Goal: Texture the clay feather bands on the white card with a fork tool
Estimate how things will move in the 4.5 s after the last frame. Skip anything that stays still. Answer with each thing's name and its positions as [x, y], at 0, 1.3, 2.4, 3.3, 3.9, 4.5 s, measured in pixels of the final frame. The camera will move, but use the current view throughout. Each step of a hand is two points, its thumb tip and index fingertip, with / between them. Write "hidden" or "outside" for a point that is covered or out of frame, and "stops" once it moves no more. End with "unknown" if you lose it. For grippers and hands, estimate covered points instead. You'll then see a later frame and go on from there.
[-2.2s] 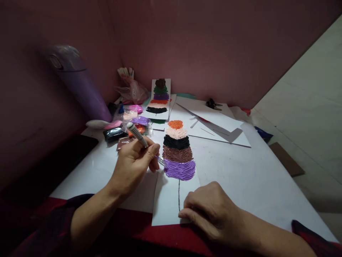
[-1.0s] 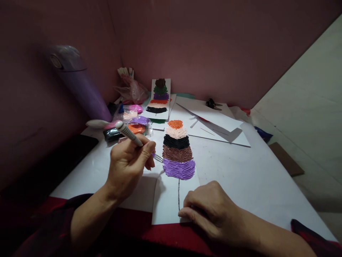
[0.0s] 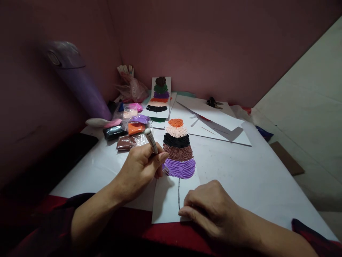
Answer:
fork with striped white handle: [156, 151] [153, 151] [151, 148] [147, 150] [201, 224] [213, 150]
left hand: [168, 153]/[164, 163] [165, 151]/[163, 162] [164, 149]/[160, 158] [163, 152]/[170, 156] [203, 216]/[214, 196] [189, 221]/[192, 208]
right hand: [182, 209]/[186, 215] [182, 209]/[186, 217] [182, 210]/[186, 217] [186, 202]/[189, 211] [196, 198]/[191, 197] [191, 155]/[195, 160]

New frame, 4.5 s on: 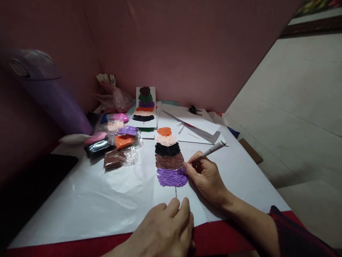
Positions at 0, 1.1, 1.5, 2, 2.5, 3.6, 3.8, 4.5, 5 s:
left hand: [191, 229]/[192, 215] [192, 233]/[191, 218] [191, 232]/[191, 216] [190, 230]/[190, 218] [190, 229]/[189, 222] [195, 233]/[191, 220] [193, 233]/[190, 223] stops
right hand: [185, 162]/[189, 167] [185, 162]/[189, 167] [187, 160]/[191, 165] [191, 159]/[194, 164] [190, 158]/[196, 163] [182, 165]/[185, 169] [183, 163]/[187, 169] [184, 164]/[189, 170] [187, 161]/[192, 167]

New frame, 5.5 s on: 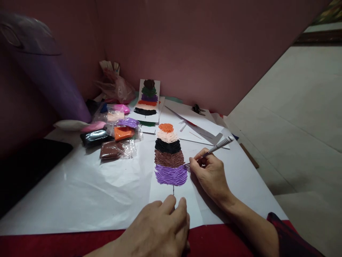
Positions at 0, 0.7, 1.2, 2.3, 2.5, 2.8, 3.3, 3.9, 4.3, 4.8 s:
fork with striped white handle: [208, 153] [223, 153] [234, 167] [211, 163] [236, 168] [217, 152] [225, 149] [189, 160] [196, 155] [206, 176]
left hand: [189, 234]/[185, 220] [186, 229]/[186, 222] [182, 232]/[189, 228] [184, 232]/[188, 227] [183, 234]/[188, 233] [180, 232]/[188, 232] [182, 231]/[185, 231] [180, 227]/[186, 230] [180, 226]/[186, 230] [191, 202]/[200, 196]
right hand: [191, 157]/[195, 163] [200, 154]/[205, 161] [204, 167]/[208, 172] [197, 161]/[198, 167] [206, 158]/[206, 162] [199, 153]/[200, 160] [212, 146]/[207, 154] [190, 164]/[190, 170] [194, 157]/[195, 165] [196, 181]/[201, 190]

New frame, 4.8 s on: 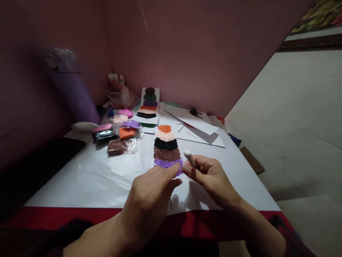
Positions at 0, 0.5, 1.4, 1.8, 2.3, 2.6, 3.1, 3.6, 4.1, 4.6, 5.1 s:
fork with striped white handle: [192, 162] [223, 152] [213, 155] [213, 155] [215, 155] [202, 157] [164, 149] [139, 145] [141, 148] [141, 148] [138, 146]
left hand: [178, 180]/[185, 175] [172, 164]/[163, 170] [152, 158]/[156, 164] [152, 158]/[157, 166] [149, 158]/[155, 164] [165, 161]/[170, 159] [164, 160]/[163, 160] [154, 151]/[148, 158] [153, 154]/[148, 159] [153, 154]/[148, 159] [149, 152]/[145, 155]
right hand: [183, 165]/[189, 175] [215, 150]/[204, 162] [201, 153]/[191, 157] [202, 154]/[191, 158] [203, 154]/[192, 158] [191, 158]/[186, 162] [181, 161]/[181, 159] [173, 192]/[186, 203] [172, 192]/[182, 201] stops

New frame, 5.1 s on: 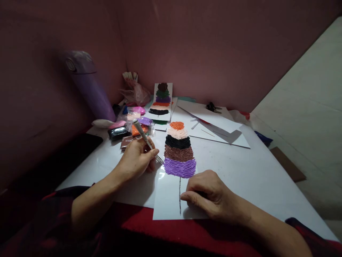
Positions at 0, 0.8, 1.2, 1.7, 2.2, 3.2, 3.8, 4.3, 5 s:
fork with striped white handle: [149, 143] [152, 145] [150, 144] [150, 152] [153, 156] [145, 149] [149, 167] [157, 212] [164, 169]
left hand: [160, 150]/[155, 153] [164, 152]/[159, 155] [161, 150]/[155, 154] [168, 161]/[161, 167] [167, 163]/[162, 169] [162, 156]/[157, 162] [168, 167]/[168, 175] [177, 192]/[181, 198] [175, 171]/[174, 178]
right hand: [181, 196]/[193, 206] [181, 195]/[191, 206] [181, 195]/[192, 206] [181, 196]/[193, 206] [181, 195]/[192, 207] [181, 213]/[195, 219] [211, 159]/[211, 166] [189, 191]/[184, 182] [178, 215]/[197, 220]

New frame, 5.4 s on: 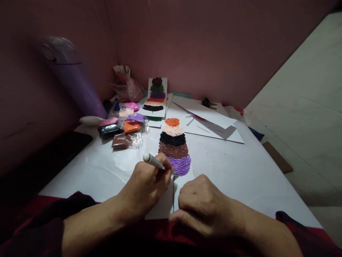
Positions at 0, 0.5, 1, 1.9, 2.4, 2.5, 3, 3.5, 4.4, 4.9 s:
fork with striped white handle: [161, 166] [155, 163] [146, 163] [154, 164] [147, 160] [142, 158] [159, 158] [156, 156] [146, 151] [140, 147]
left hand: [169, 170]/[170, 176] [163, 167]/[163, 173] [159, 166]/[159, 172] [162, 167]/[163, 174] [156, 163]/[156, 170] [157, 161]/[156, 168] [169, 162]/[169, 167] [164, 160]/[164, 165] [154, 160]/[153, 163] [149, 156]/[148, 159]

